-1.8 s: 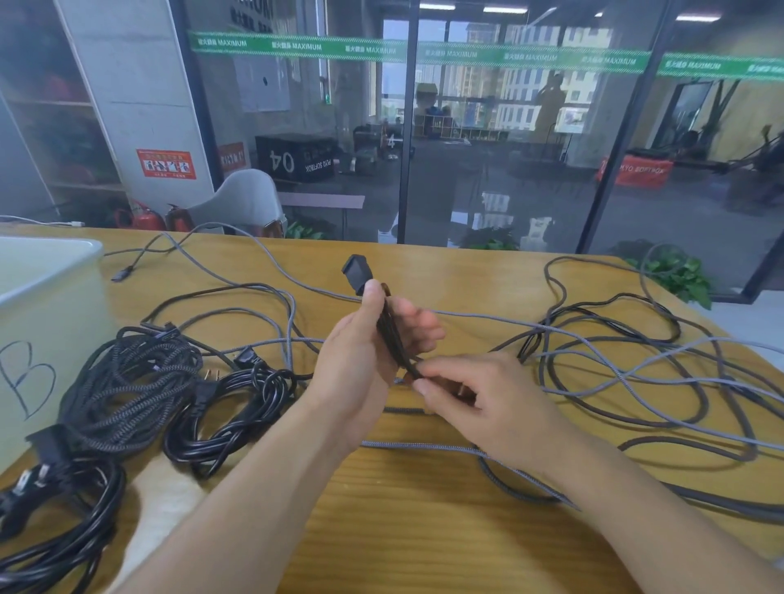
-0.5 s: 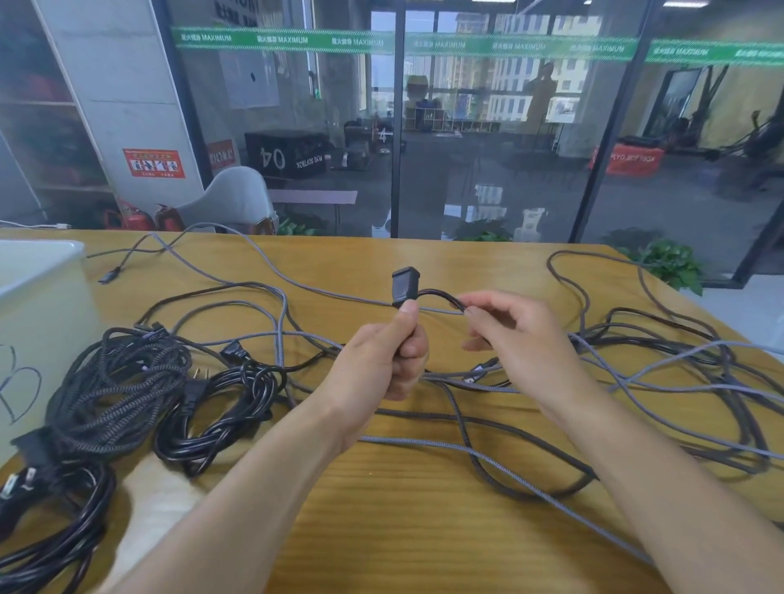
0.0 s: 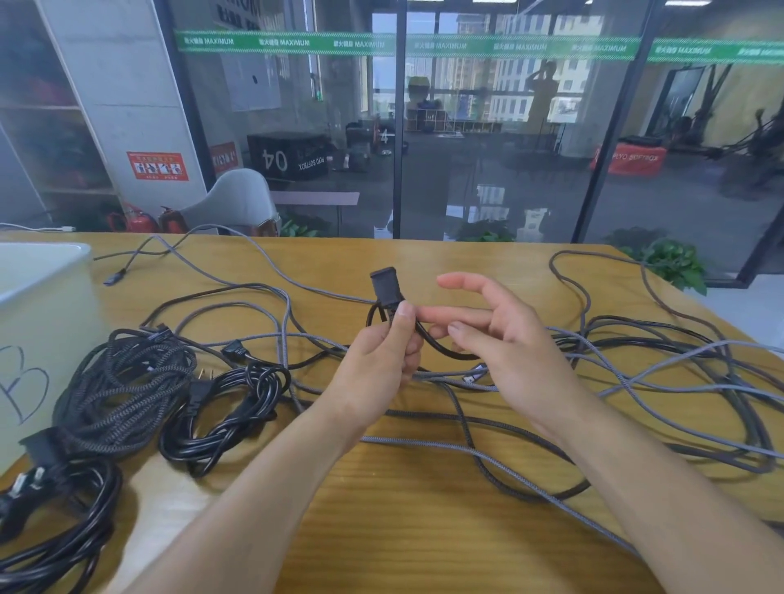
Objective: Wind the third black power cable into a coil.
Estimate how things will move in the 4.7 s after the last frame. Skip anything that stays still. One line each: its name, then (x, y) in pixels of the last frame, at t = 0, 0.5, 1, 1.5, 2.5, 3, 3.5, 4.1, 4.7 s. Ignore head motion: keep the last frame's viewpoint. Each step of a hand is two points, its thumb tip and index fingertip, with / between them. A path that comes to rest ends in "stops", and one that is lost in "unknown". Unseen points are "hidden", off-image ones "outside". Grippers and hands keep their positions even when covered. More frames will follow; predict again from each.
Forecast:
black power cable: (429, 339) (402, 335) (391, 341) (417, 331) (395, 314) (388, 312) (389, 319) (378, 326) (378, 331)
left hand: (410, 302)/(403, 356) (381, 293)/(375, 336) (391, 289)/(411, 319) (391, 296)/(367, 331) (422, 302)/(413, 355) (354, 274)/(380, 303) (345, 271)/(364, 306) (361, 277)/(370, 318) (379, 276)/(390, 328)
right hand: (453, 323)/(438, 280) (436, 351)/(440, 383) (401, 386)/(402, 421) (481, 353)/(487, 366) (459, 329)/(438, 276) (454, 358)/(432, 334) (523, 304)/(508, 284) (428, 350)/(415, 358) (407, 362)/(389, 379)

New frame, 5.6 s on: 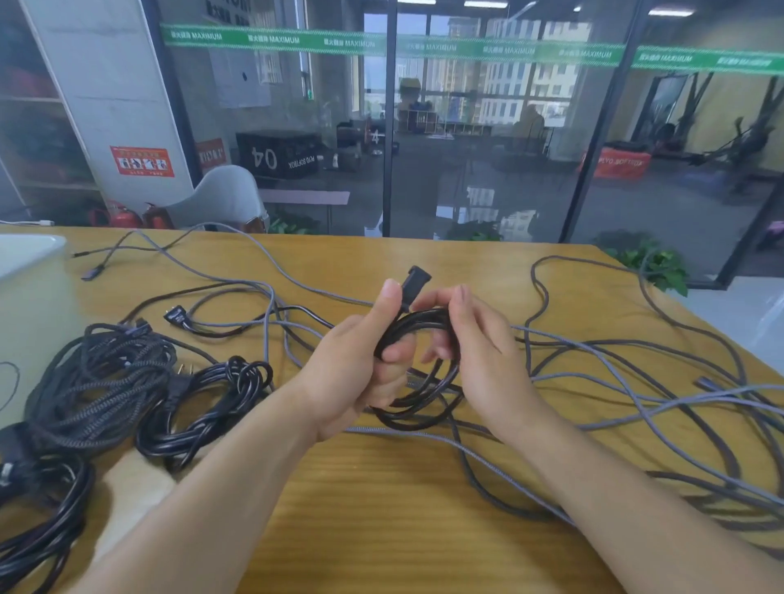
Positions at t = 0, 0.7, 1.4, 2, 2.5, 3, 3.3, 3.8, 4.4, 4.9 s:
black power cable: (423, 321) (436, 408) (373, 310) (386, 318) (387, 326) (373, 320) (369, 319) (386, 332) stops
left hand: (398, 285)/(383, 358) (440, 309)/(412, 370) (307, 238)/(300, 297) (332, 248)/(316, 307) (335, 256)/(317, 314) (325, 261)/(312, 316) (325, 265)/(318, 321) (351, 274)/(341, 330) stops
right hand: (458, 287)/(414, 308) (457, 292)/(437, 314) (435, 399)/(426, 388) (484, 314)/(487, 305) (451, 371)/(433, 372) (446, 362)/(454, 365) (465, 323)/(479, 334) (429, 354)/(423, 353) (519, 301)/(503, 278) (542, 294)/(533, 278)

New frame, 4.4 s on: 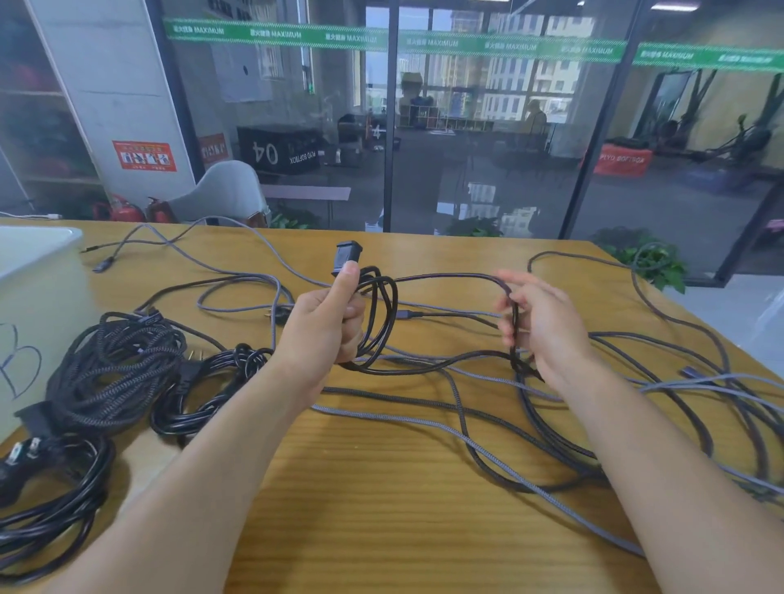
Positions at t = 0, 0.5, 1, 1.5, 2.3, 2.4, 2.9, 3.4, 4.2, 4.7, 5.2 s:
black power cable: (386, 325) (387, 323) (376, 317) (352, 319) (340, 319) (341, 322) (344, 296) (375, 287) (364, 294) (372, 296) (405, 315)
left hand: (353, 265)/(342, 318) (356, 265)/(345, 319) (341, 259)/(338, 315) (318, 254)/(322, 307) (312, 262)/(319, 301) (314, 265)/(320, 305) (259, 214)/(292, 253) (299, 220)/(322, 270) (304, 230)/(314, 281) (314, 234)/(322, 284) (364, 255)/(350, 304)
right hand: (512, 294)/(498, 272) (535, 288)/(526, 272) (491, 302)/(466, 277) (522, 273)/(500, 270) (569, 265)/(561, 265) (572, 266)/(559, 266) (466, 303)/(450, 312) (423, 345)/(414, 337) (565, 274)/(575, 260) (397, 373)/(383, 376) (471, 299)/(512, 331)

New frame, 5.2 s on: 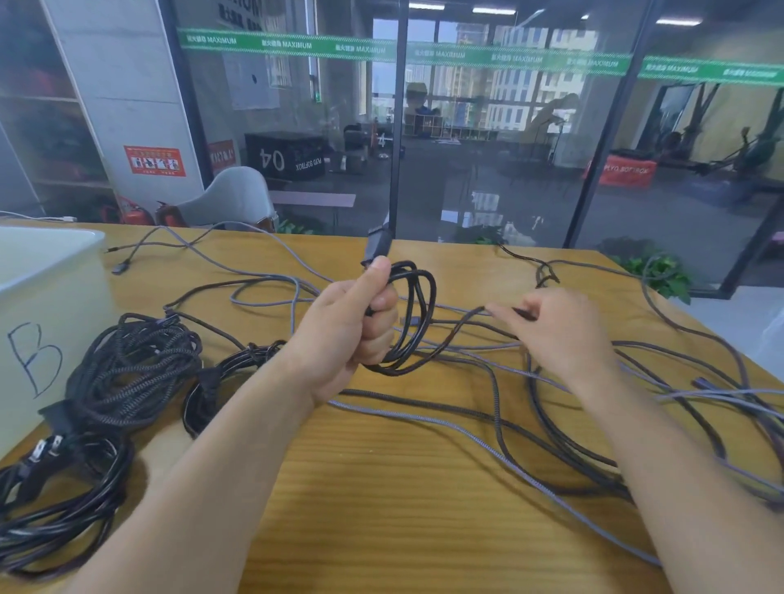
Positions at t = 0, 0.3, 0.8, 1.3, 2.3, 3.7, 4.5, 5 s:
black power cable: (420, 321) (446, 323) (412, 329) (376, 334) (409, 312) (389, 303) (419, 315) (406, 316)
left hand: (383, 261)/(369, 309) (437, 304)/(422, 348) (414, 287)/(410, 335) (373, 273)/(378, 312) (355, 251)/(342, 292) (413, 300)/(426, 330) (395, 282)/(383, 308) (373, 264)/(357, 306)
right hand: (485, 306)/(525, 338) (478, 284)/(459, 306) (441, 322)/(426, 291) (412, 353)/(412, 385) (494, 333)/(494, 338) (443, 334)/(425, 280) (385, 386)/(405, 417) (475, 338)/(491, 354)

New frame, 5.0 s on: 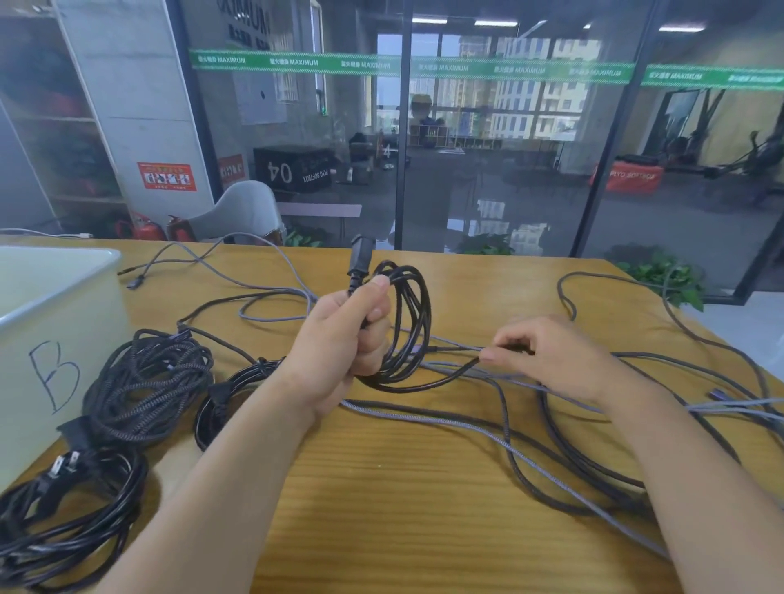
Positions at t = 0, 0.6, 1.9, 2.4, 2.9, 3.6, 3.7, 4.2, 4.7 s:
black power cable: (414, 331) (452, 348) (457, 375) (459, 360) (450, 356) (431, 361) (438, 349) (431, 336) (452, 352)
left hand: (381, 280)/(365, 322) (426, 314)/(389, 345) (455, 305)/(464, 342) (432, 303)/(446, 297) (405, 286)/(421, 293) (400, 278)/(414, 291) (397, 279)/(410, 295) (373, 274)/(381, 302) (407, 287)/(415, 322)
right hand: (483, 351)/(500, 367) (504, 292)/(499, 270) (469, 282)/(447, 317) (468, 309)/(445, 300) (445, 315)/(412, 331) (443, 311)/(439, 286) (463, 297)/(448, 274) (587, 276)/(566, 298) (496, 307)/(484, 316)

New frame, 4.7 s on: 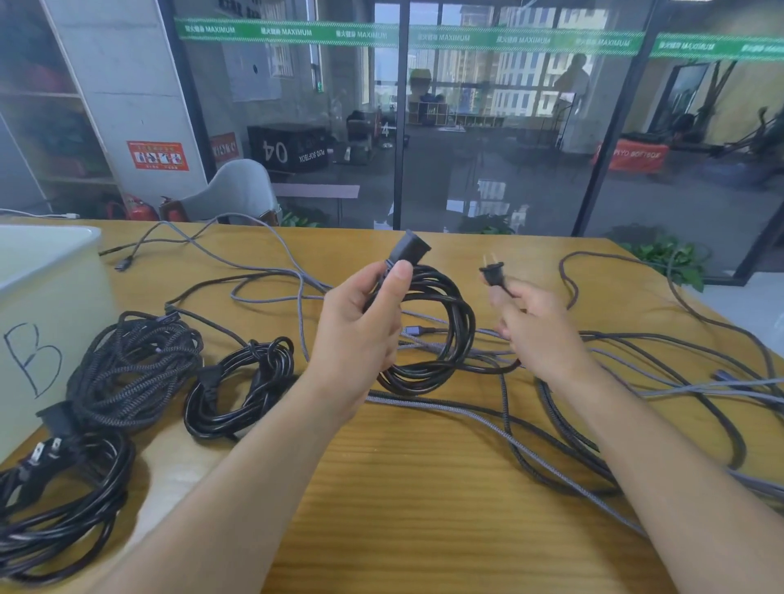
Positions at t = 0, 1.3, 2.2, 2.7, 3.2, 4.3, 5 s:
black power cable: (451, 333) (441, 332) (456, 344) (450, 370) (448, 357) (452, 362) (459, 354)
left hand: (403, 264)/(411, 301) (386, 265)/(394, 302) (430, 284)/(445, 315) (413, 273)/(414, 316) (412, 268)/(433, 313) (417, 299)/(434, 282) (443, 305)/(441, 286)
right hand: (496, 287)/(484, 296) (511, 257)/(477, 285) (481, 281)/(500, 257) (442, 304)/(428, 334) (423, 352)/(435, 342) (496, 269)/(467, 299) (495, 267)/(470, 297)

